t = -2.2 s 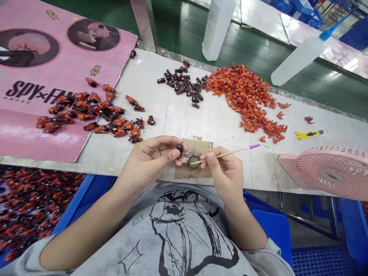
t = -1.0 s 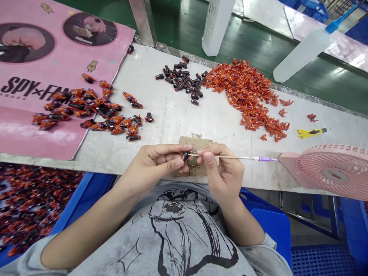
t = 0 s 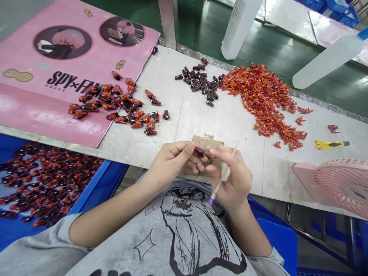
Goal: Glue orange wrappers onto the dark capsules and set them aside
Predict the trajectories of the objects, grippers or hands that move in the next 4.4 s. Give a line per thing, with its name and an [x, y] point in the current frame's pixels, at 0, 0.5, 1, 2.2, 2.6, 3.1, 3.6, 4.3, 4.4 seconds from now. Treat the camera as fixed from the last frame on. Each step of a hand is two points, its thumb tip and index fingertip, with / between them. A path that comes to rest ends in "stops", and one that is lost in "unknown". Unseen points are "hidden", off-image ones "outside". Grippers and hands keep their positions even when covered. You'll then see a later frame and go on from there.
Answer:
wooden glue stick with purple end: [223, 176] [218, 168] [227, 176] [239, 156] [244, 161] [245, 161] [264, 165] [270, 164] [269, 162]
dark capsule: [199, 153] [201, 154] [197, 149] [189, 147] [200, 159] [201, 161] [209, 160] [214, 158] [214, 157]
left hand: [207, 144]/[206, 155] [209, 143]/[208, 159] [204, 144]/[200, 144] [196, 145]/[193, 140] [208, 156]/[207, 151] [208, 159]/[208, 154] [217, 158]/[218, 155] [222, 156]/[226, 153] [223, 157]/[226, 152]
right hand: [211, 165]/[206, 150] [203, 158]/[200, 155] [214, 157]/[209, 152] [224, 148]/[211, 159] [228, 152]/[210, 154] [228, 153]/[209, 156] [250, 158]/[227, 159] [244, 155]/[224, 155] [244, 155]/[225, 154]

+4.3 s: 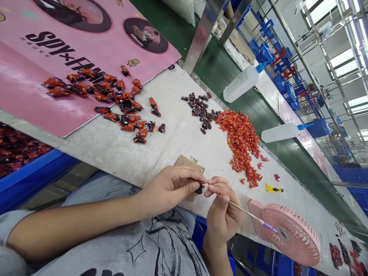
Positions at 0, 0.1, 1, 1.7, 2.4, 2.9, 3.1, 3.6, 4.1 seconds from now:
wooden glue stick with purple end: [240, 208] [240, 207] [238, 176] [235, 205] [227, 228] [214, 229] [217, 233] [219, 226] [225, 235]
dark capsule: [199, 189] [199, 188] [205, 188] [215, 192] [213, 193] [205, 199] [204, 203] [203, 198] [200, 210]
orange wrapper: hidden hidden hidden [222, 179] [215, 194] [208, 202] [207, 204] [206, 198] [206, 211]
left hand: [206, 190]/[209, 187] [207, 191]/[209, 186] [214, 186]/[209, 181] [222, 193]/[219, 188] [213, 193]/[221, 190] [208, 192]/[211, 205] [206, 193]/[213, 207] [213, 195]/[197, 206] [199, 213]/[201, 218]
right hand: [223, 195]/[209, 190] [224, 195]/[210, 190] [232, 166]/[229, 164] [223, 180]/[220, 177] [211, 198]/[216, 194] [204, 199]/[202, 202] [203, 199]/[201, 207] [197, 201]/[207, 193] [203, 222]/[198, 209]

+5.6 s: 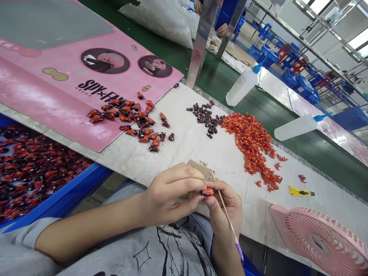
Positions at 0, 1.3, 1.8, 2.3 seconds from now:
wooden glue stick with purple end: [228, 217] [254, 214] [246, 208] [243, 205]
pile of orange-wrapped capsules: [128, 117] [126, 112] [131, 113] [131, 109]
left hand: [202, 189]/[211, 194] [162, 136]/[163, 139] [178, 121]/[179, 123] [170, 137]/[171, 143]
right hand: [206, 197]/[202, 185] [240, 182]/[228, 174] [233, 181]/[222, 175] [232, 182]/[221, 176]

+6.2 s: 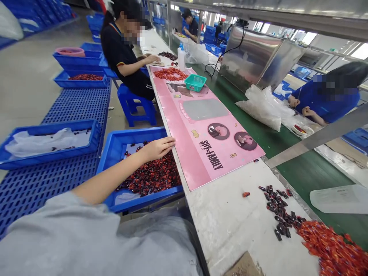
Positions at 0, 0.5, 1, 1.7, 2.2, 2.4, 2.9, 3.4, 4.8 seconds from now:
small red and dark capsule: [246, 195] [246, 195] [241, 194] [244, 229] [215, 172] [217, 174] [222, 180] stops
dark capsule: hidden hidden hidden hidden hidden hidden [257, 193] [232, 258] outside
left hand: [171, 147]/[177, 146] [223, 179]/[229, 179] [241, 200]/[245, 198] [246, 228]/[238, 229] [216, 173]/[211, 172] [228, 173]/[230, 167] [254, 196]/[255, 197] [230, 264]/[231, 265] outside

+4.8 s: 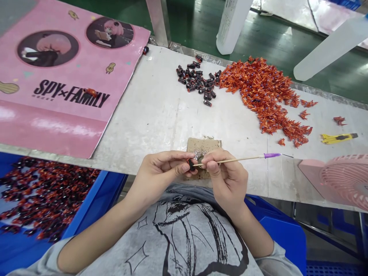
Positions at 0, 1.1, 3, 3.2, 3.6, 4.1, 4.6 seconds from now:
wooden glue stick with purple end: [236, 159] [289, 183] [283, 198] [270, 213] [300, 192] [269, 201] [261, 219]
dark capsule: [193, 163] [190, 167] hidden [213, 163] [235, 168] [231, 171] [226, 192]
orange wrapper: hidden hidden [229, 165] [230, 159] [252, 165] [234, 172] [229, 192]
right hand: [208, 157]/[199, 166] [259, 148]/[244, 145] [257, 171]/[254, 177] [251, 168]/[243, 171] [259, 171]/[266, 165] [227, 181]/[241, 173] [227, 191]/[225, 199]

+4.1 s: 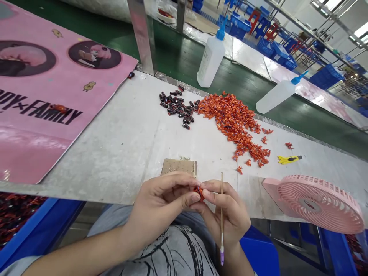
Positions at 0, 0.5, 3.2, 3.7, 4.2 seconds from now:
wooden glue stick with purple end: [222, 219] [214, 237] [285, 197] [266, 199] [251, 195]
dark capsule: [197, 192] [190, 213] [41, 116] stops
orange wrapper: [200, 192] [193, 213] [47, 115] stops
pile of dark capsules: [179, 106] [179, 106] [175, 102] [172, 105] [166, 113]
left hand: [200, 193]/[202, 187] [191, 205]/[205, 224] [191, 116]/[195, 112] [178, 115]/[180, 96] [181, 102]/[184, 103]
right hand: [191, 202]/[200, 195] [191, 212]/[184, 221] [297, 202]/[275, 198] [254, 180]/[244, 185] [239, 176]/[233, 182]

